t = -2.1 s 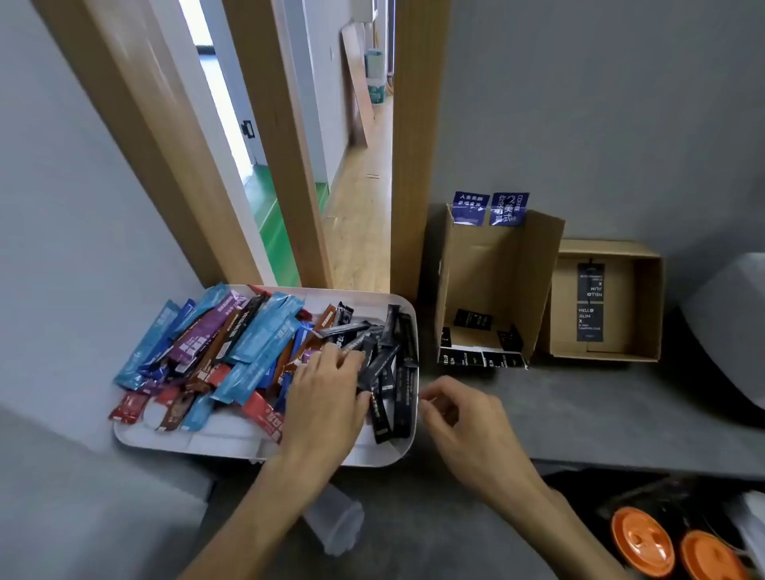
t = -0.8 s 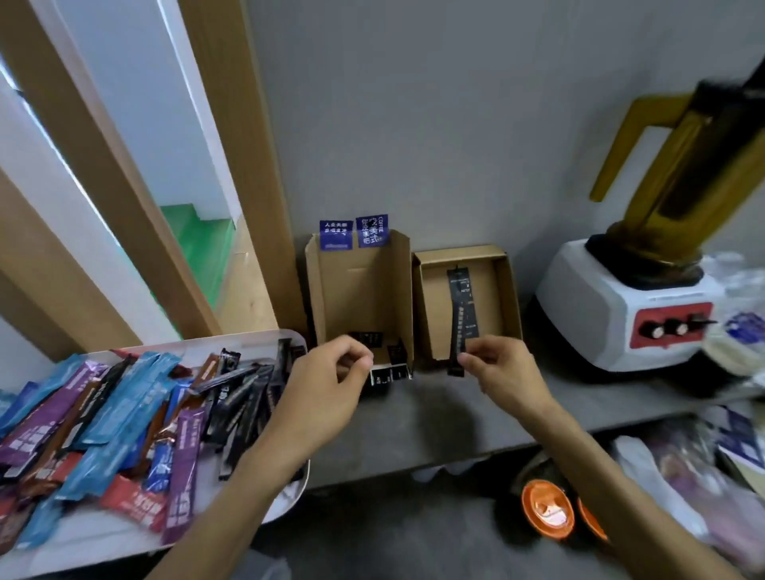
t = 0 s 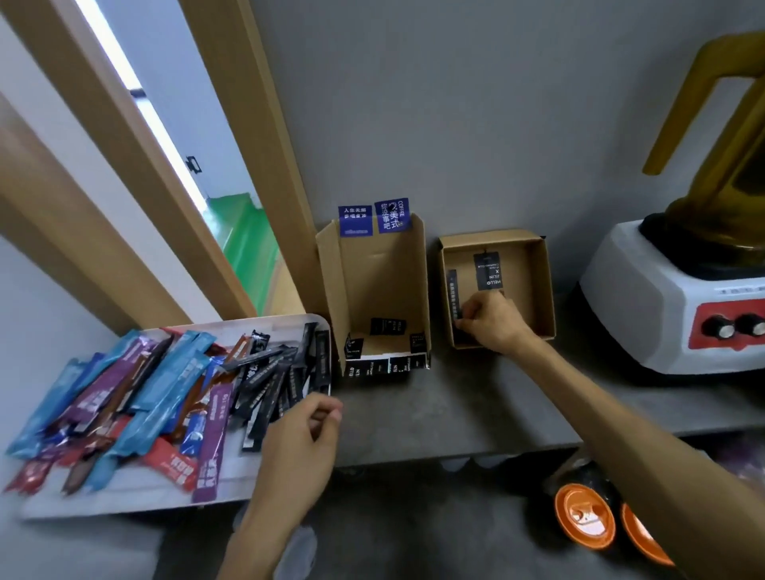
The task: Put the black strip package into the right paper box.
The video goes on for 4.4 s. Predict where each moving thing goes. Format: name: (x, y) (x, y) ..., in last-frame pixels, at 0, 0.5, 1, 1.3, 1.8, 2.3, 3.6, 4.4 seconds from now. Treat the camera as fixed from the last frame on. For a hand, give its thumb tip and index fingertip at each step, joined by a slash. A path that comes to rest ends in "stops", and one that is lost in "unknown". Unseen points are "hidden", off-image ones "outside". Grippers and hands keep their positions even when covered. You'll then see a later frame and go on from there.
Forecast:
black stick packet: hidden hidden (280, 394) (316, 395) (445, 352) (485, 291) (465, 301) (465, 301)
left hand: (340, 411)/(350, 408) (285, 401)/(299, 369) (280, 392)/(289, 391) (310, 392)/(315, 388) (431, 324)/(429, 314) (464, 312)/(464, 279) (303, 377)/(306, 375) (212, 401)/(221, 390)
right hand: (460, 321)/(461, 314) (436, 347)/(431, 349) (356, 413)/(351, 418) (317, 410)/(310, 401) (469, 392)/(466, 407) (489, 307)/(486, 306) (438, 338)/(441, 342) (302, 370)/(300, 353)

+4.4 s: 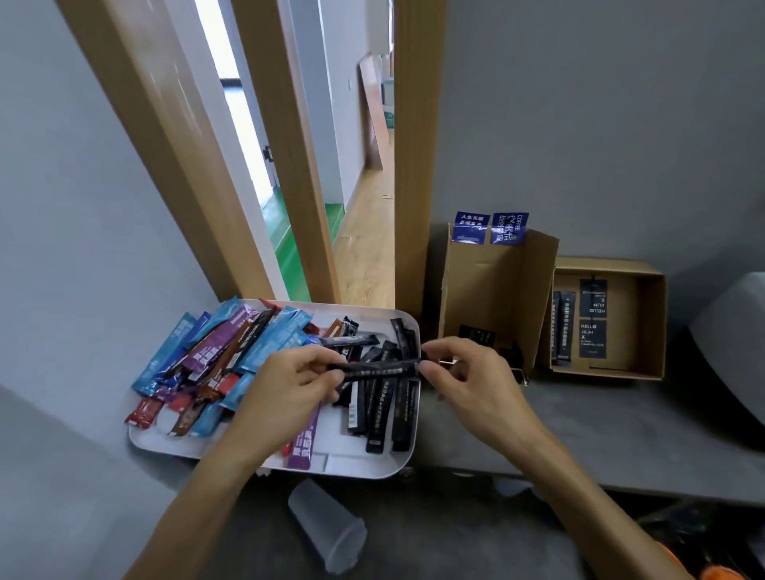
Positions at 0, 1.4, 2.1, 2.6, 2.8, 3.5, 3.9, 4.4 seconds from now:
black stick packet: (377, 370) (597, 331) (574, 325) stops
black stick packet: hidden hidden hidden hidden hidden hidden (378, 337) (444, 366)
left hand: (335, 375)/(348, 366) (585, 388)/(572, 334) (579, 411)/(577, 358) (583, 415)/(583, 363) (543, 438)/(548, 422) (411, 357)/(421, 352) (349, 326)/(360, 317) (409, 323)/(425, 317)
right hand: (423, 362)/(418, 346) (615, 345)/(609, 345) (583, 344)/(585, 340) (586, 344)/(591, 343) (593, 371)/(596, 381) (463, 401)/(468, 415) (457, 374)/(452, 384) (462, 379)/(454, 388)

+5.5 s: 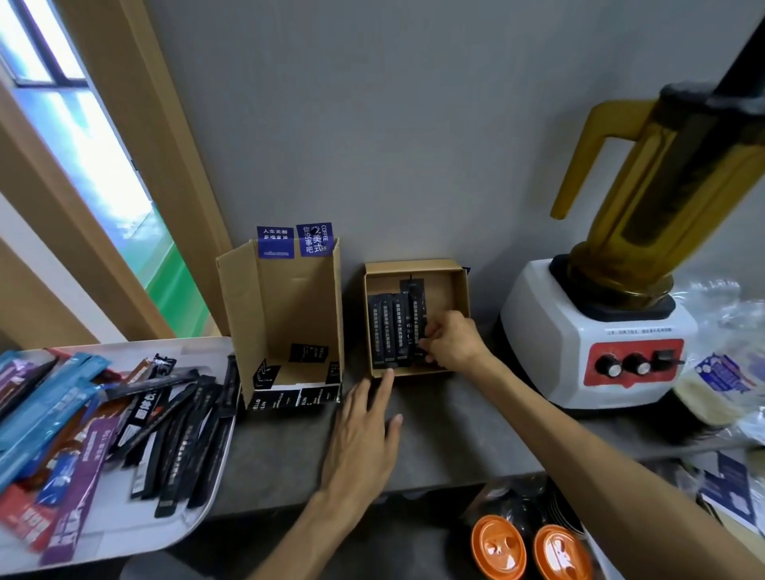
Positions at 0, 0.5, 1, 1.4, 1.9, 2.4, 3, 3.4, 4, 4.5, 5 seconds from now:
black stick packet: hidden hidden hidden hidden (191, 434) (216, 429) (362, 407) (415, 361) (447, 324) (449, 330) (454, 328)
left hand: (400, 410)/(385, 361) (399, 410)/(385, 361) (335, 462)/(345, 441) (170, 459)/(164, 469) (176, 446)/(163, 461) (153, 441)/(189, 462) (347, 427)/(354, 434) (415, 364)/(414, 362) (450, 335)/(450, 330) (456, 351)/(451, 292) (453, 348)/(456, 293)
right hand: (422, 341)/(424, 334) (421, 345)/(421, 345) (401, 363)/(403, 364) (273, 428)/(276, 434) (216, 435)/(220, 449) (227, 382)/(228, 402) (358, 380)/(362, 395) (472, 344)/(464, 350) (472, 359)/(461, 344) (469, 363)/(459, 350) (466, 364)/(454, 354)

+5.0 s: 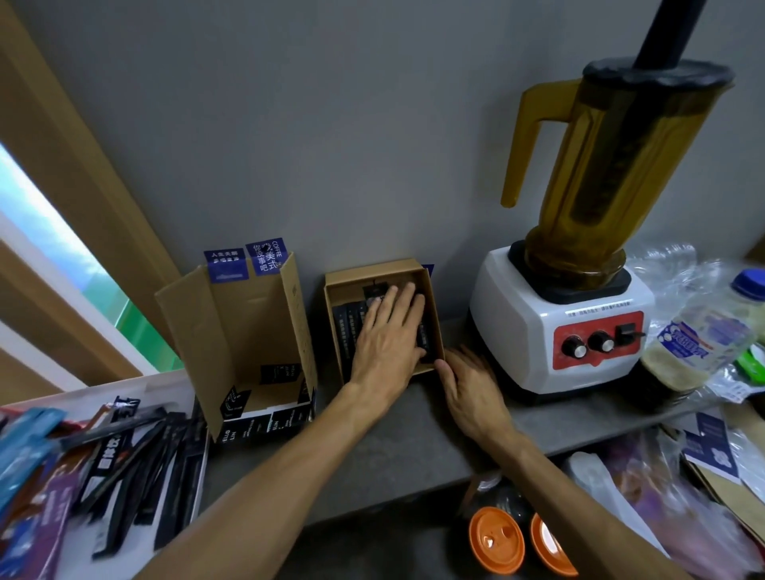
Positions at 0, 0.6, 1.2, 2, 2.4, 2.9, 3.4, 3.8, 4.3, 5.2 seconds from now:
black stick packet: hidden (155, 496) (138, 512) (199, 485) (298, 441) (372, 341) (408, 330) stops
left hand: (424, 349)/(420, 292) (172, 509)/(150, 519) (136, 546)/(114, 564) (133, 522)/(157, 538) (286, 413)/(285, 398) (371, 332)/(373, 294) (408, 323)/(408, 288) (414, 332)/(406, 287) (416, 332)/(403, 282) (104, 489)/(91, 479)
right hand: (439, 362)/(428, 353) (286, 470)/(282, 464) (209, 510)/(203, 509) (226, 468)/(220, 472) (301, 474)/(304, 487) (424, 372)/(443, 342) (415, 372)/(434, 335) (415, 372)/(434, 334) (416, 374)/(434, 338) (171, 477)/(179, 458)

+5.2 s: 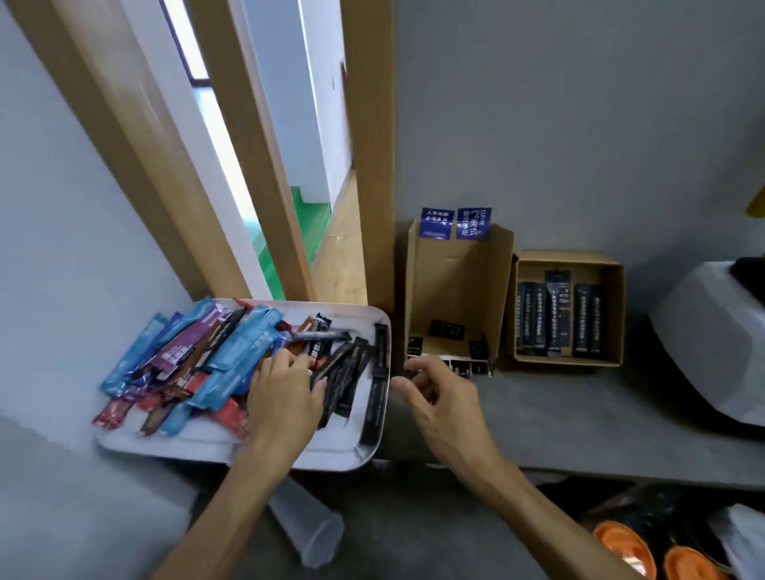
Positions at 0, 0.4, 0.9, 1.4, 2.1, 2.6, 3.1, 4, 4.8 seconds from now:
black stick packet: (332, 362) (313, 368) (374, 375) (549, 340) (576, 309) (568, 318) stops
left hand: (324, 378)/(314, 367) (302, 380)/(303, 393) (350, 371)/(358, 377) (557, 340)/(566, 283) (586, 301)/(586, 269) (575, 315)/(577, 277) (573, 322)/(579, 283) (367, 384)/(366, 386) (296, 311)/(306, 308)
right hand: (396, 381)/(401, 369) (370, 375)/(365, 377) (415, 360)/(411, 372) (563, 385)/(558, 380) (582, 362)/(619, 332) (582, 361)/(616, 331) (583, 361)/(616, 333) (419, 407)/(421, 408) (398, 358)/(387, 351)

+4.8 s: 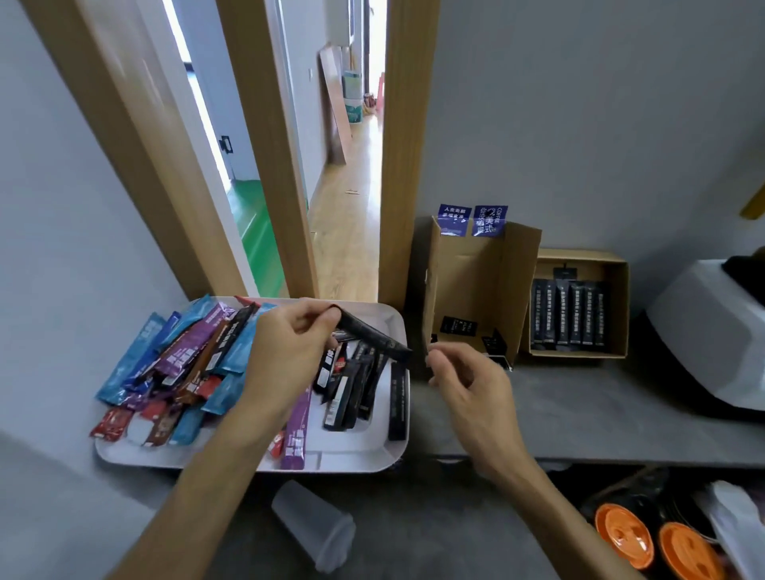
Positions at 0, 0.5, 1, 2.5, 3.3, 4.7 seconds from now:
black stick packet: (371, 335) (404, 340) (530, 348) (525, 311) (537, 308) (537, 308)
left hand: (331, 309)/(341, 306) (367, 299)/(390, 287) (520, 306)/(544, 287) (541, 381)/(541, 326) (459, 400)/(462, 385) (420, 340)/(428, 345)
right hand: (435, 356)/(424, 348) (426, 379)/(422, 385) (536, 372)/(538, 374) (533, 324)/(533, 326) (534, 338)/(537, 350) (485, 357)/(486, 371)

